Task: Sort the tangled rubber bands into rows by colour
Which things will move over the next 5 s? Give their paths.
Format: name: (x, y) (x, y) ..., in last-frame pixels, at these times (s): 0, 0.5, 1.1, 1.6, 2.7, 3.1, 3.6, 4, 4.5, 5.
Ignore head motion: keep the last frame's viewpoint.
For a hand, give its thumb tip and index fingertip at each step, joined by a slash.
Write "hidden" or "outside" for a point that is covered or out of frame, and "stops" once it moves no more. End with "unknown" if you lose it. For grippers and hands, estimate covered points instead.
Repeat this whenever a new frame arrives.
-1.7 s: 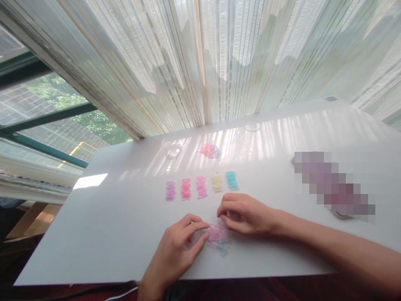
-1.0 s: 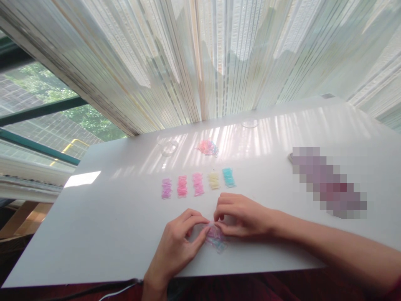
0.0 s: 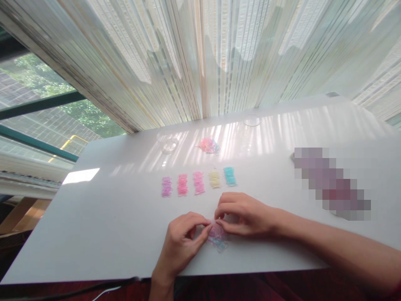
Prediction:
pale translucent rubber band: hidden hidden hidden hidden hidden (214, 218) (213, 217) (219, 207) (238, 182) (236, 185)
right hand: (219, 222)/(218, 225) (217, 224)/(215, 225) (218, 221)/(218, 223) (220, 220)/(221, 223) (215, 223)/(218, 224) (216, 221)/(217, 221) (215, 219)/(216, 221) (222, 206)/(221, 211) (244, 181)/(241, 185) (239, 185)/(238, 188)

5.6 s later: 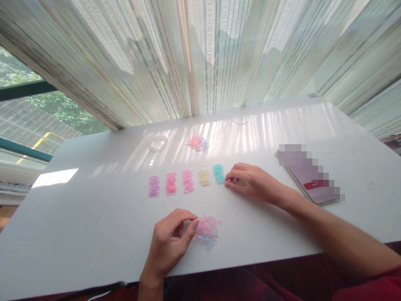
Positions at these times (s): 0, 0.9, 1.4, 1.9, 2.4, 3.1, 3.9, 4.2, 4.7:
left hand: (195, 221)/(197, 223) (186, 223)/(196, 216) (197, 222)/(200, 222) (196, 221)/(201, 219) (195, 223)/(198, 223) stops
right hand: (227, 183)/(227, 184) (219, 196)/(217, 198) (208, 216)/(209, 217) (207, 216)/(207, 218) (206, 219)/(206, 220) stops

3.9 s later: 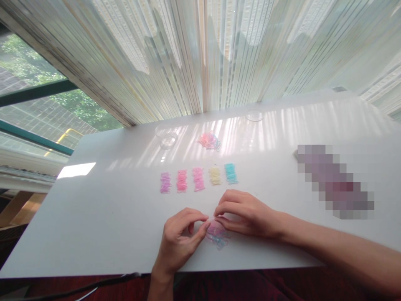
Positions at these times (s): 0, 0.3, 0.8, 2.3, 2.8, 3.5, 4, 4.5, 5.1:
pale yellow rubber band: hidden hidden hidden hidden hidden (212, 220) (212, 220) (210, 186) (213, 166)
left hand: (206, 222)/(208, 221) (206, 222)/(208, 222) (205, 222)/(207, 221) (206, 222)/(209, 222) (205, 222)/(208, 222) (207, 222)/(211, 224) (206, 223)/(211, 224) (207, 188)/(210, 188) (208, 168)/(212, 168)
right hand: (217, 219)/(216, 220) (217, 220)/(217, 220) (217, 220)/(218, 220) (217, 219)/(218, 221) (216, 220)/(218, 221) (215, 223)/(219, 223) (216, 220)/(219, 222) (228, 192)/(226, 195) (236, 176)/(234, 179)

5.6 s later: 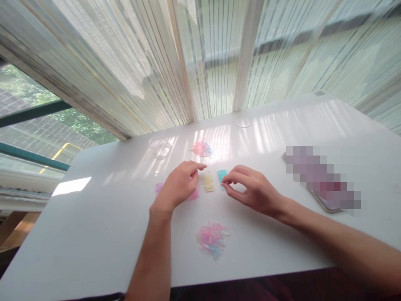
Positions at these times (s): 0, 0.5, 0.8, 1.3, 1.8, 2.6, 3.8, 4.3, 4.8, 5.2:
left hand: (194, 175)/(207, 170) (196, 234)/(203, 226) (197, 231)/(202, 233) (199, 226)/(203, 227) (202, 228)/(206, 228) (203, 230)/(207, 230) (203, 229)/(206, 230) (204, 228)/(207, 228) (203, 229)/(207, 231) (202, 230)/(207, 231)
right hand: (226, 183)/(224, 187) (220, 228)/(219, 227) (218, 227)/(220, 230) (214, 228)/(211, 224) (214, 225)/(214, 227) (214, 228)/(214, 229) (214, 229)/(213, 231) stops

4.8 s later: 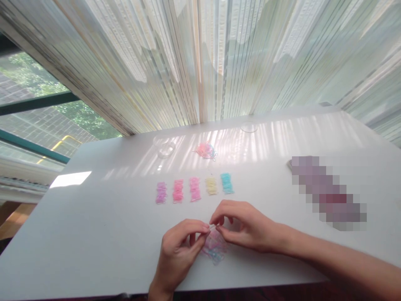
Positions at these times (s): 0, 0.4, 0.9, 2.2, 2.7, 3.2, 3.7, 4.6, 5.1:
pale yellow rubber band: (211, 227) (211, 229) (210, 230) (211, 228) (211, 228) (211, 230) (210, 231) (216, 210) (211, 190)
left hand: (205, 233)/(209, 235) (204, 233)/(209, 235) (205, 233)/(210, 234) (205, 232)/(211, 232) (206, 232)/(209, 230) (205, 233)/(211, 234) (205, 232)/(209, 231) (202, 223)/(206, 210) (205, 192)/(209, 193)
right hand: (220, 230)/(213, 230) (218, 231)/(214, 232) (219, 232)/(214, 234) (216, 229)/(214, 230) (217, 229)/(215, 234) (216, 231)/(214, 233) (217, 234)/(213, 236) (223, 210)/(220, 213) (224, 200)/(224, 202)

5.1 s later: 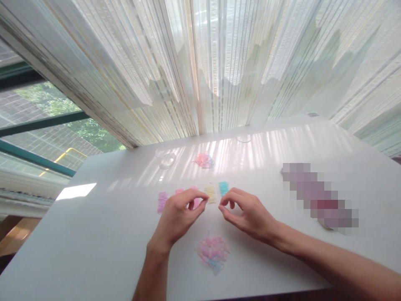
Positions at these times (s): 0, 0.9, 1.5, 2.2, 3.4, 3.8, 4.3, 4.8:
pale yellow rubber band: (210, 198) (210, 185) (209, 187) hidden hidden hidden hidden hidden
left hand: (204, 201)/(208, 201) (200, 186)/(212, 184) (194, 246)/(203, 239) (207, 241)/(210, 242) (203, 239)/(206, 238) (206, 240)/(208, 236) (205, 234)/(210, 232) (200, 234)/(204, 236)
right hand: (222, 207)/(222, 210) (222, 221)/(220, 225) (221, 241)/(220, 242) (216, 240)/(216, 241) (218, 231)/(218, 235) (217, 229)/(218, 232) (216, 232)/(215, 235) (215, 232)/(214, 234)

